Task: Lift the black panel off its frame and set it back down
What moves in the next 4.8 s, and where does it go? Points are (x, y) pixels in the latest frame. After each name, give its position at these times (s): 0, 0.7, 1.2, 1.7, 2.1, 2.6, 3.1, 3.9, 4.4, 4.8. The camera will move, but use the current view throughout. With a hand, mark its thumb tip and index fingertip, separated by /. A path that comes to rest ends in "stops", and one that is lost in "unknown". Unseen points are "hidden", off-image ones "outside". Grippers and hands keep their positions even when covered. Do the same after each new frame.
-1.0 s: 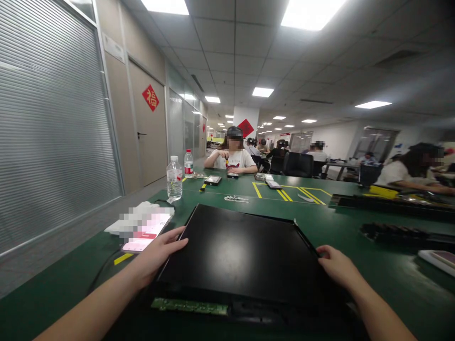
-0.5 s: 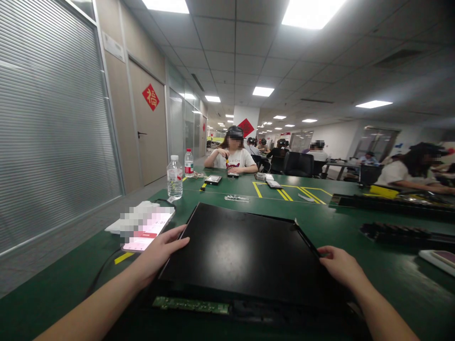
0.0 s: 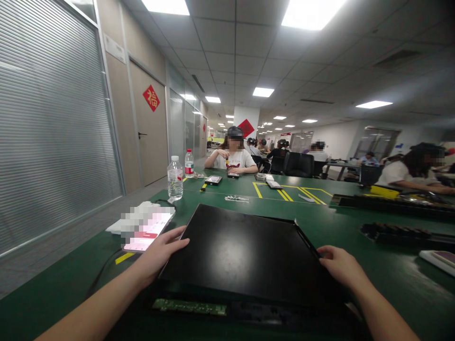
thin black panel: (244, 248) (243, 245) (247, 241) (257, 235) (265, 238) (313, 226) (352, 229) (348, 233) (344, 235) (342, 234)
left hand: (190, 238)/(193, 225) (189, 231)/(192, 215) (187, 229)/(189, 213) (182, 225)/(185, 213) (188, 227)/(191, 217) (195, 246)/(198, 228) (198, 255)/(202, 238) (199, 258)/(205, 244) stops
right hand: (321, 258)/(317, 254) (316, 245)/(314, 247) (317, 242)/(314, 243) unknown

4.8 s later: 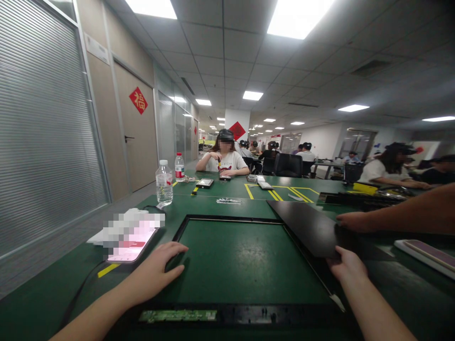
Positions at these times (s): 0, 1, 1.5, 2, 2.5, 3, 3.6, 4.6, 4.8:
thin black panel: (322, 229) (289, 217) (252, 233) (231, 242) (225, 241) (232, 246) (236, 250) stops
left hand: (183, 264)/(191, 250) (181, 244)/(183, 232) (170, 227)/(176, 226) (172, 232)/(174, 225) (172, 231)/(172, 223) (182, 240)/(181, 231) (186, 244)/(187, 240) (186, 244)/(183, 234) (186, 245)/(183, 233)
right hand: (333, 246)/(338, 244) (318, 234)/(319, 230) (318, 237)/(311, 231) (297, 245)/(288, 241) (302, 237)/(298, 238) (306, 239)/(304, 242) (308, 243)/(307, 246) stops

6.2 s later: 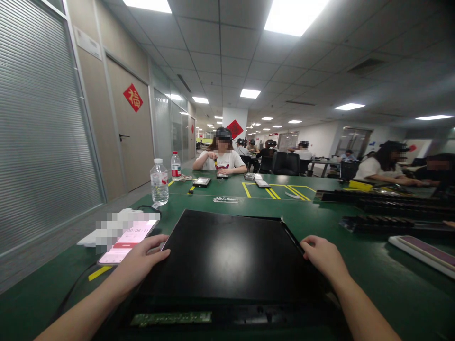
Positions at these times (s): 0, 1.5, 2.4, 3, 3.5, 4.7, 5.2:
left hand: (171, 247)/(174, 239) (167, 259)/(171, 243) (158, 254)/(154, 261) (152, 250)/(152, 253) (159, 245)/(163, 239) (164, 246)/(167, 232) (162, 242)/(168, 227)
right hand: (304, 243)/(302, 247) (300, 243)/(298, 247) (304, 251)/(300, 246) (302, 252)/(297, 244) (301, 252)/(297, 244) stops

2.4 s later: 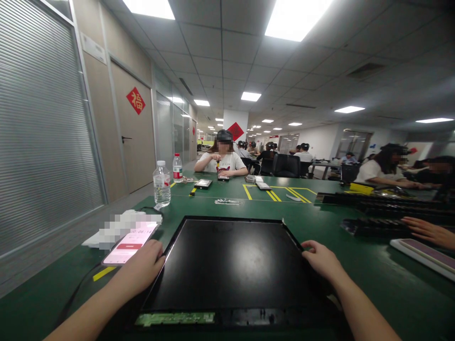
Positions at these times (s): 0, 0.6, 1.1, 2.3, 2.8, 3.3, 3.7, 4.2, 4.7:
thin black panel: (233, 260) (231, 256) (230, 256) (229, 253) (229, 251) (232, 245) (235, 237) (236, 237) (269, 226)
left hand: (166, 254)/(162, 261) (161, 250)/(161, 253) (167, 246)/(170, 240) (174, 247)/(174, 233) (172, 242)/(175, 228) (170, 236)/(174, 217) (159, 226)/(164, 212) (161, 228)/(167, 219) (170, 235)/(172, 229)
right hand: (307, 252)/(303, 248) (305, 254)/(300, 246) (304, 253)/(300, 246) (301, 251)/(298, 246) (301, 251)/(298, 246) (299, 238)/(297, 244) (304, 229)/(297, 224) (303, 231)/(290, 238) (319, 232)/(315, 233)

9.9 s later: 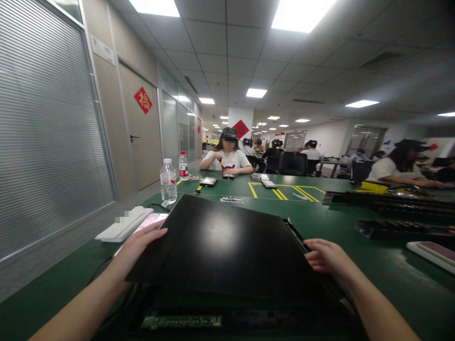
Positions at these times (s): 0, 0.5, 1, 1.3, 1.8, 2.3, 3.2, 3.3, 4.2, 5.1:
thin black panel: (226, 243) (230, 246) (234, 249) stops
left hand: (168, 229)/(171, 220) (175, 233)/(177, 226) (181, 236)/(182, 231) (182, 238)/(184, 230) (182, 242)/(186, 236) (184, 244)/(188, 235) (181, 247)/(182, 238) (180, 247)/(182, 238) (180, 248)/(182, 236) (179, 242)/(180, 231)

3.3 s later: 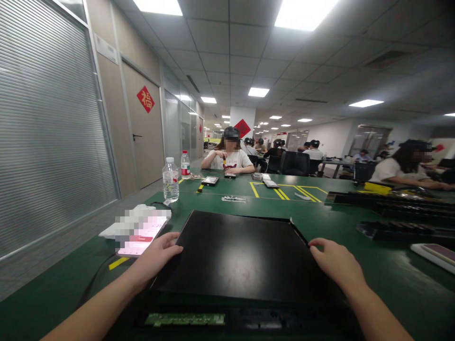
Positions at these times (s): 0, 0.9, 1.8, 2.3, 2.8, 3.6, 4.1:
left hand: (185, 245)/(186, 236) (184, 246)/(186, 235) (184, 241)/(184, 230) (180, 252)/(183, 240) (181, 255)/(182, 242) (184, 259)/(187, 240) (181, 272)/(192, 247)

